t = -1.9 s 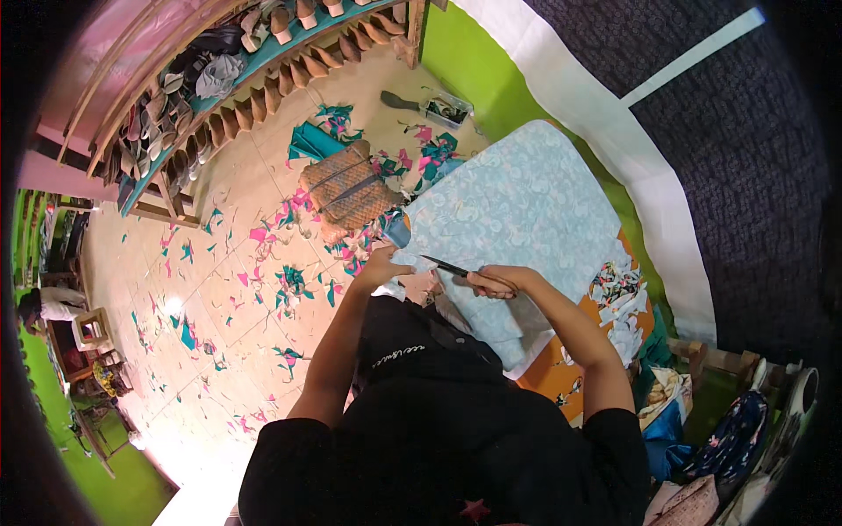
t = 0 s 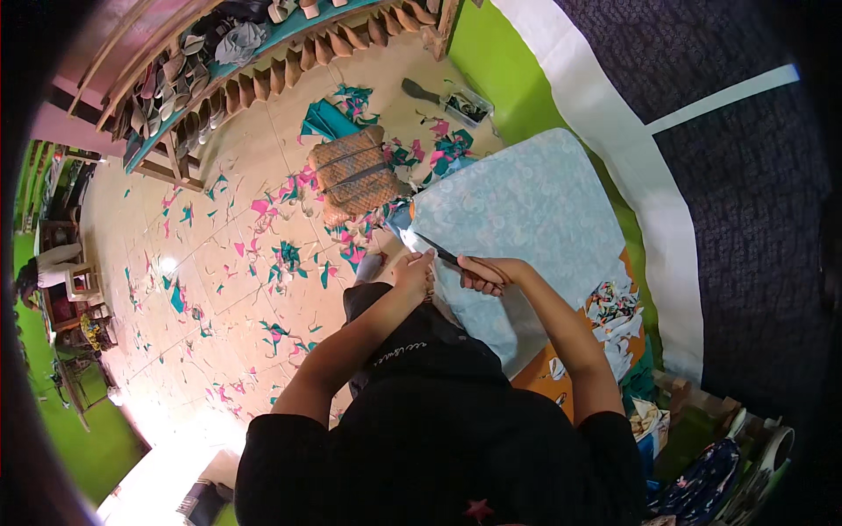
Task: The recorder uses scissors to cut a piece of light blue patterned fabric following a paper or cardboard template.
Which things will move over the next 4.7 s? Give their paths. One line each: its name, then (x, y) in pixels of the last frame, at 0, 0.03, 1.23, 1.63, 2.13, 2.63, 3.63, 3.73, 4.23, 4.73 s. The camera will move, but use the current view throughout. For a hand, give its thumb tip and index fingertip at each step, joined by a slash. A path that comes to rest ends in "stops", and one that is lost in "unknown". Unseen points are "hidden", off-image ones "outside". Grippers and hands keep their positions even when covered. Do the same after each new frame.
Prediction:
large tailor's scissors: (457, 260) (457, 260) (450, 254) (446, 251) (438, 248) stops
left hand: (431, 250)/(423, 256) (432, 250)/(423, 257) (436, 254)/(414, 255) (434, 258)/(414, 257) (431, 260)/(413, 260) (433, 257)/(414, 257) (421, 256)/(416, 252) stops
right hand: (459, 255)/(474, 285) (459, 254)/(473, 285) (443, 252)/(467, 276) (427, 246)/(458, 271) (418, 238)/(441, 265) (421, 232)/(453, 266) stops

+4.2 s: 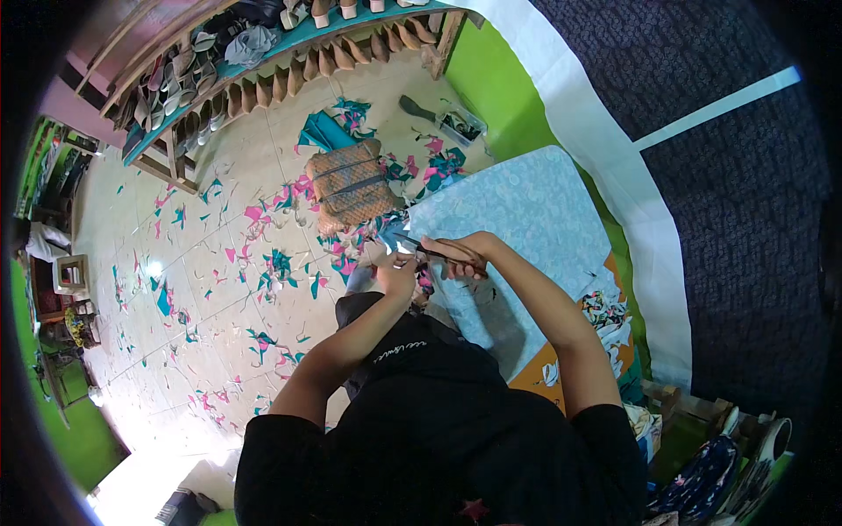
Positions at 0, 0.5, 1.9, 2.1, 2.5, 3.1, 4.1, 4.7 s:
large tailor's scissors: (433, 251) (433, 253) (494, 272) (530, 300) (541, 348) (513, 369) (511, 354) (543, 350)
small light blue fabric piece with template: (404, 250) (404, 253) (457, 253) (527, 275) (477, 294) (493, 280) (515, 268) (579, 285)
large light blue patterned fabric sheet: (510, 243) (511, 244) (517, 238) (517, 238) (517, 238) (531, 253) (575, 255) (650, 298)
left hand: (413, 260)/(410, 259) (415, 260)/(411, 261) (457, 264)/(451, 247) (520, 293)/(520, 280) (482, 331)/(484, 322) (507, 272)/(499, 252) (531, 256)/(525, 251) (585, 296)/(598, 277)
right hand: (423, 237)/(455, 279) (423, 240)/(451, 278) (497, 277)/(481, 298) (535, 303)/(510, 316) (539, 346)/(525, 352) (499, 372)/(509, 382) (497, 352)/(499, 356) (534, 364)/(528, 346)

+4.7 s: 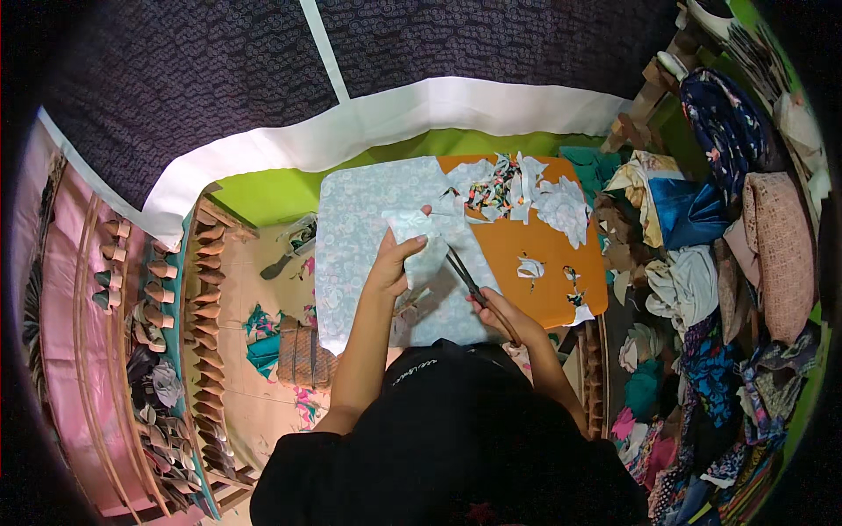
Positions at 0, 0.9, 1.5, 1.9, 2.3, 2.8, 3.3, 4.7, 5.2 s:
large tailor's scissors: (476, 291) (476, 278) (471, 277) (470, 277) (471, 279) (470, 275) (469, 270) stops
left hand: (425, 242)/(423, 213) (445, 245)/(415, 209) (438, 242)/(393, 206) (435, 239)/(386, 205) (436, 239)/(385, 207) (437, 238)/(386, 205) (442, 239)/(392, 206) (443, 237)/(396, 205) (446, 241)/(399, 205)
right hand: (480, 309)/(471, 300) (495, 288)/(466, 289) (476, 299)/(461, 296) (475, 310)/(465, 299) (478, 292)/(470, 302) (482, 285)/(470, 295) (473, 294)/(468, 295) stops

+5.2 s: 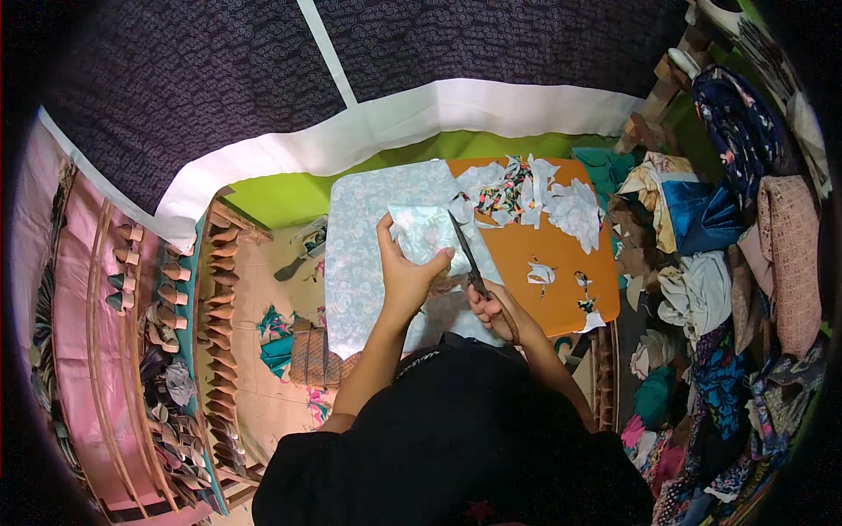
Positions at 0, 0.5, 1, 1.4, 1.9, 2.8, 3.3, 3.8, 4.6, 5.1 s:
small light blue fabric piece with template: (426, 235) (425, 237) (426, 239) (428, 240) (430, 243) (433, 255) stops
left hand: (450, 250)/(403, 214) (449, 253)/(402, 215) (450, 254)/(419, 221) (447, 252)/(440, 244) (448, 258)/(443, 249) (450, 267)/(445, 259) (447, 275)/(440, 269) (438, 259)/(432, 257) (444, 266)/(434, 264) (444, 267)/(436, 265)
right hand: (475, 299)/(476, 302) (495, 307)/(479, 302) (484, 304)/(478, 303) (497, 305)/(470, 307) (496, 311)/(469, 306) (496, 310)/(479, 310) (493, 316)/(485, 317) (489, 313)/(476, 315) (492, 318)/(473, 313) (498, 315)/(469, 314)

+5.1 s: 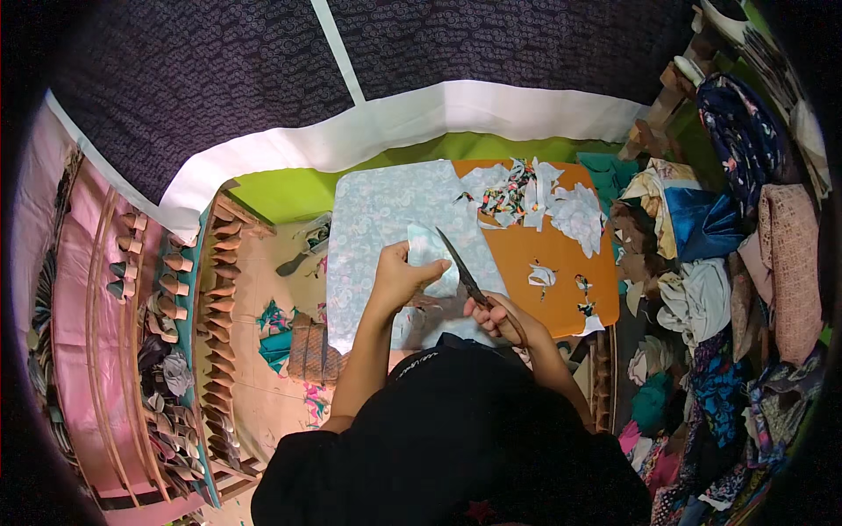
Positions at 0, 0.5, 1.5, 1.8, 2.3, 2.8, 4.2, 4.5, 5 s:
large tailor's scissors: (474, 288) (473, 287) (480, 283) (496, 288) (487, 292) (488, 298) (469, 290) stops
left hand: (446, 264)/(438, 261) (444, 262)/(435, 261) (435, 263)/(429, 257) (418, 251)/(413, 243) (407, 247)/(408, 244) (414, 248)/(414, 240) (448, 279)/(428, 241) stops
right hand: (498, 312)/(469, 311) (492, 311)/(471, 312) (469, 323)/(492, 300) (487, 320)/(512, 292) (490, 319)/(498, 297) (493, 324)/(495, 314) (484, 294)/(471, 304) (483, 301)/(469, 309) (485, 304)/(471, 314)

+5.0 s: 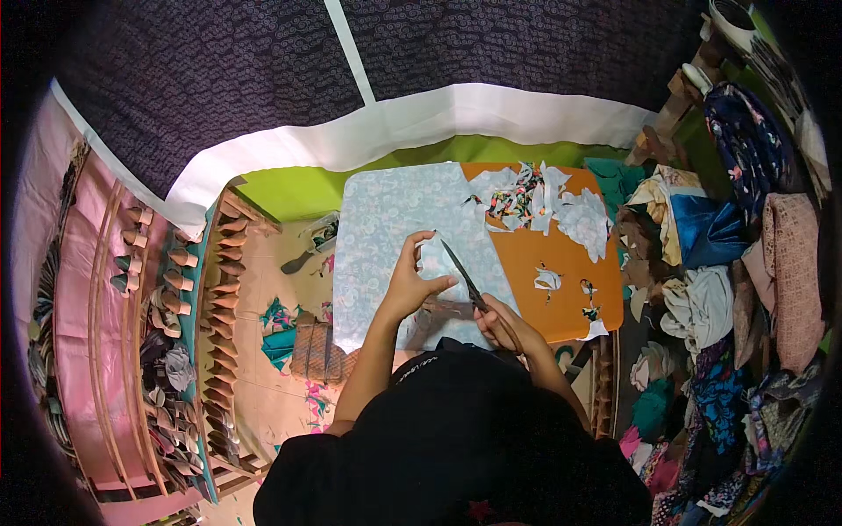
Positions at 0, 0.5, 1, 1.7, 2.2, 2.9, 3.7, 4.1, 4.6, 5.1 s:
small light blue fabric piece with template: (438, 263) (441, 267) (444, 268) (446, 257) (445, 258) (448, 247) (444, 247) (446, 245) (428, 256) (434, 259)
left hand: (455, 282)/(433, 238) (456, 286)/(436, 240) (460, 289)/(437, 237) (451, 267)/(429, 272) (452, 263)/(439, 269) (456, 263)/(441, 272) (453, 261)/(441, 272) (452, 260)/(440, 268) (437, 255)/(431, 255) (434, 255)/(431, 256)
right hand: (493, 307)/(478, 316) (490, 302)/(475, 314) (482, 303)/(475, 313) (492, 292)/(469, 312) (476, 308)/(470, 315) (494, 313)/(463, 309) (492, 316)/(466, 309) (471, 308)/(468, 308) (489, 301)/(472, 312) (484, 308)/(457, 310)

